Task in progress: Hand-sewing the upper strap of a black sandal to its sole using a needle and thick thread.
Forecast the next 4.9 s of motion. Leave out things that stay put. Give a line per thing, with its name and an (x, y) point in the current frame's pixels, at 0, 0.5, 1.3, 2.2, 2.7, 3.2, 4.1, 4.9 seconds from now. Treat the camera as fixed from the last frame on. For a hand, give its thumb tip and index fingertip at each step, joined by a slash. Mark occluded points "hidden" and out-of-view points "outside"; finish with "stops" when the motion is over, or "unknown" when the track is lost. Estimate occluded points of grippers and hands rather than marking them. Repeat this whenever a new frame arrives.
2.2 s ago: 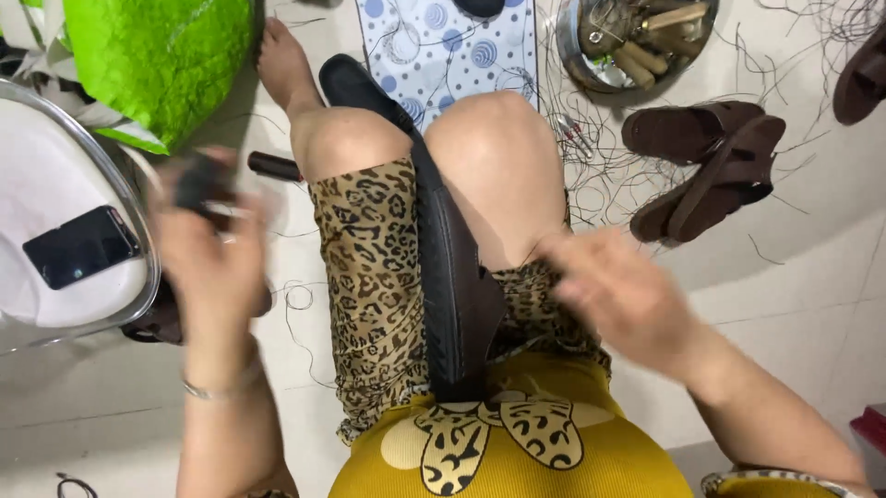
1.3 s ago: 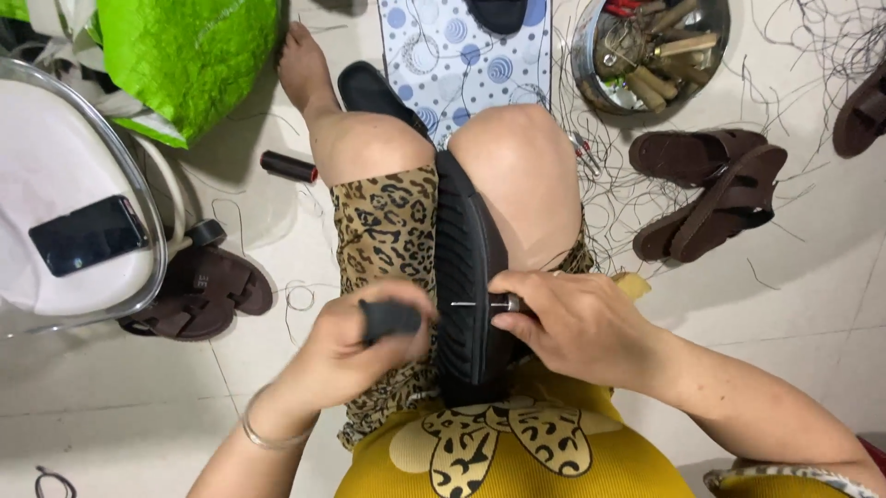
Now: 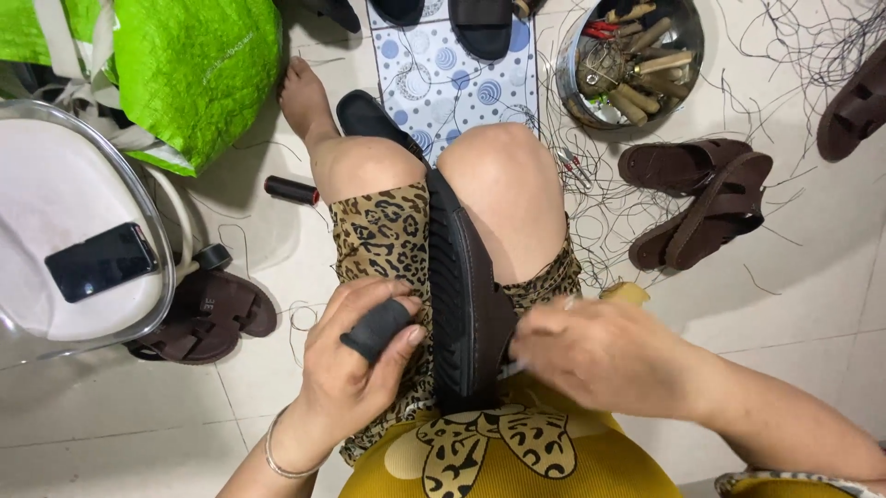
black-soled sandal with dark brown strap: (465, 290) (465, 290) (465, 290) (453, 275) (453, 280) (451, 290) stops
sewing awl needle: (515, 368) (533, 333) (562, 278) (520, 303) (490, 303) (579, 296) hidden (565, 332)
thick dark sewing thread: (533, 281) (531, 276) (341, 170) (540, 254) (532, 261) (523, 279) (498, 260) (503, 335)
left hand: (423, 329)/(413, 308) (415, 350)/(391, 366) (242, 127)/(281, 156) (455, 336)/(436, 222) (419, 342)/(431, 324) (451, 345)/(455, 340) (381, 324)/(390, 308) (364, 139)/(387, 130)
right hand: (525, 359)/(515, 352) (848, 135)/(825, 137) (544, 270)/(544, 295) (528, 318)/(483, 290) (490, 315)/(484, 280) (567, 320)/(547, 296) (560, 218)/(554, 213) (520, 340)/(511, 341)

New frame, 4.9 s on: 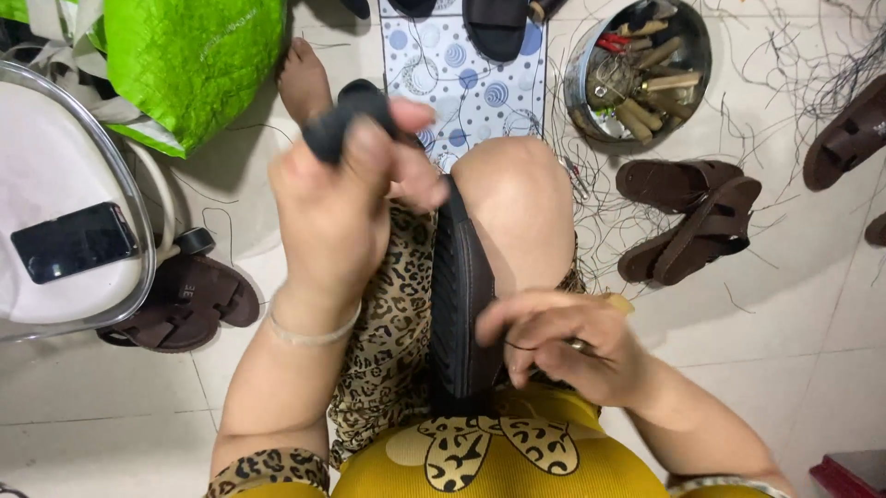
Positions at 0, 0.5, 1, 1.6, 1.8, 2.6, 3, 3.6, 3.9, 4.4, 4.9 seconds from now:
sewing awl needle: (570, 344) (546, 322) (525, 303) (486, 297) (495, 299) (630, 293) (529, 328) (559, 343) (576, 352) (553, 325) (534, 300)
thick dark sewing thread: (515, 346) (534, 271) (539, 261) (536, 261) (546, 264) (538, 275) (537, 270) (528, 306) (545, 271) (531, 278) (553, 255)
left hand: (395, 144)/(416, 136) (314, 196)/(297, 176) (455, 339)/(447, 225) (434, 311)/(443, 297) (442, 328)/(438, 317) (413, 296)/(418, 276) (376, 272)/(360, 228) (435, 326)/(450, 322) (383, 152)/(416, 148) (307, 195)/(293, 172) (461, 336)/(455, 229)
right hand: (526, 351)/(516, 351) (577, 279)/(564, 234) (530, 322)/(487, 294) (488, 310)/(488, 278) (500, 312)/(501, 280) (616, 323)/(592, 280) (541, 331)/(523, 312) (675, 239)/(661, 205) (525, 356)/(522, 355) (587, 268)/(577, 220) (546, 328)/(499, 300)

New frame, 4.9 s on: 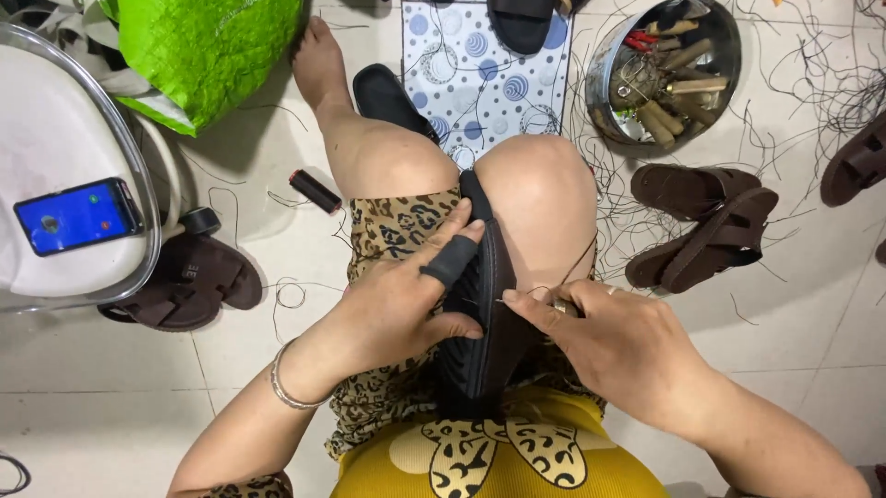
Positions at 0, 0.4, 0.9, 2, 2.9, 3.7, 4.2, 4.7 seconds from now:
sewing awl needle: (551, 304) (502, 296) hidden (541, 318) (567, 326) (637, 264) (675, 231) (688, 212)
thick dark sewing thread: (577, 263) (577, 263) (553, 272) (545, 277) (578, 277) (575, 239) (619, 234) (634, 207)
clear chair with white seat: (69, 169) (69, 169) (69, 169) (69, 169) (69, 169) (69, 169) (65, 165) (135, 181)
left hand: (471, 336)/(473, 224) (461, 332)/(456, 261) (454, 304)/(462, 282) (445, 295)/(445, 263) (468, 212)/(484, 206) (209, 125)/(186, 128) (201, 134)/(155, 108) (291, 207)/(250, 182)
right hand: (561, 333)/(515, 302) (515, 303)/(517, 280) (612, 320)/(585, 279) (573, 316)/(566, 293) (556, 315)/(558, 297) (632, 224)/(631, 198) (646, 211)/(651, 207) (658, 183)/(664, 179)

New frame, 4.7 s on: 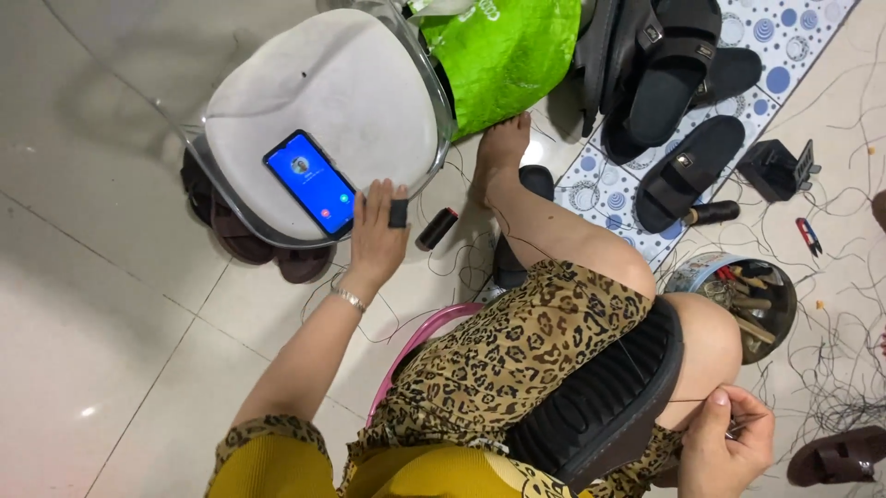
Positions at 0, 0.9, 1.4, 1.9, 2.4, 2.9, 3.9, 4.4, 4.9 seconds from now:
black-soled sandal with dark brown strap: (602, 398) (602, 398) (602, 398) (602, 398) (602, 398) (624, 451) (618, 424) stops
sewing awl needle: (734, 432) (735, 433) (727, 434) (736, 443) hidden hidden (692, 479) (650, 449) outside
thick dark sewing thread: (688, 401) (689, 405) (682, 409) (687, 418) (661, 419) (671, 446) (713, 449) (756, 461) (695, 452)
black smartphone: (313, 183) (320, 183) (324, 140) (243, 16) (270, 43) stops
left hand: (401, 221)/(394, 184) (320, 148)/(265, 157) (340, 125)/(301, 118) (289, 31)/(246, 36) (500, 242)/(490, 199) (626, 463)/(676, 378) (597, 461)/(664, 373) (613, 458)/(629, 429) (618, 411)/(637, 391)
right hand: (720, 395)/(723, 395) (723, 399)/(728, 401) (716, 402)/(722, 404) (724, 412)/(729, 415) (730, 409)/(744, 397) (676, 488)/(687, 436) outside/(676, 440) (644, 458)/(669, 438) outside/(704, 473)

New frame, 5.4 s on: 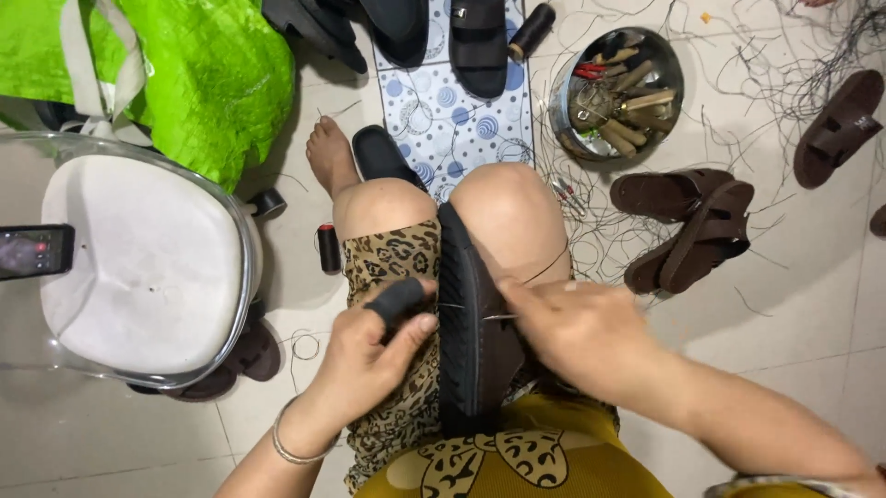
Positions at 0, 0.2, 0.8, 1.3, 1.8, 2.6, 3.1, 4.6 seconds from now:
sewing awl needle: (504, 317) (612, 275) hidden hidden hidden (528, 303) (466, 295) hidden
thick dark sewing thread: (547, 270) (529, 286) (531, 290) (556, 304) (524, 280) (535, 284) hidden hidden
left hand: (429, 322)/(430, 289) (429, 336)/(413, 338) (441, 375)/(406, 389) (423, 254)/(438, 260) (290, 103)/(318, 120) (465, 353)/(457, 242) (467, 335)/(447, 252) (430, 375)/(438, 349)
right hand: (527, 310)/(513, 291) (580, 261)/(594, 255) (616, 227)/(614, 229) (554, 339)/(546, 326) (575, 275)/(572, 286) (540, 322)/(496, 303) (492, 306)/(492, 292) (519, 291)/(500, 277)

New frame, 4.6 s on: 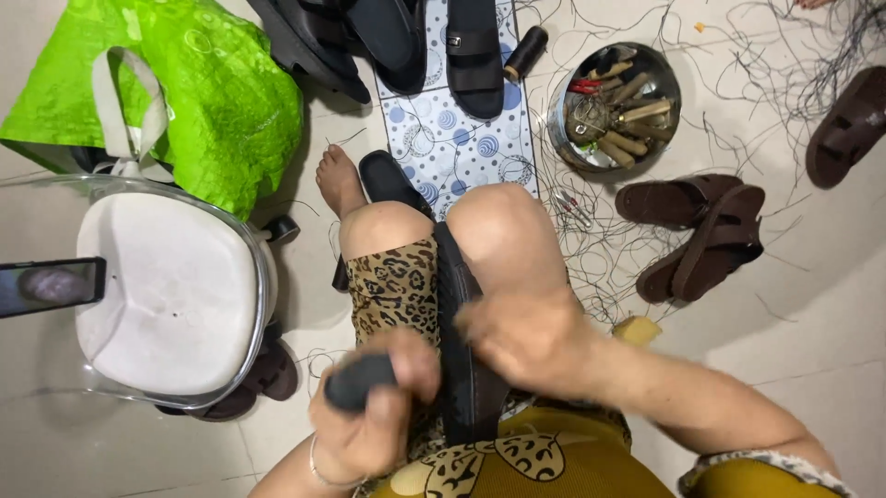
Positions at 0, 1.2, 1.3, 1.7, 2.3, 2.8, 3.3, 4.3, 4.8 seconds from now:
black-soled sandal with dark brown strap: (465, 339) (465, 339) (465, 339) (468, 325) (462, 324) (468, 322) (469, 327) (440, 298) (456, 307)
sewing awl needle: hidden hidden hidden (524, 310) (490, 307) (474, 308) (579, 290) (530, 306) hidden
thick dark sewing thread: hidden (527, 295) (536, 292) hidden hidden hidden (513, 294) (511, 306) (510, 312)
left hand: (419, 387)/(425, 362) (303, 238)/(286, 219) (381, 288)/(355, 230) (465, 359)/(451, 267) (414, 368)/(422, 341) (444, 330)/(442, 306) (493, 358)/(440, 279) (464, 308)/(415, 276) (458, 332)/(421, 276)
right hand: (509, 303)/(490, 291) (583, 283)/(564, 235) (554, 319)/(516, 287) (546, 333)/(489, 310) (497, 318)/(494, 286) (539, 309)/(514, 281) (541, 319)/(540, 323) (484, 316)/(480, 303) (497, 353)/(495, 357)

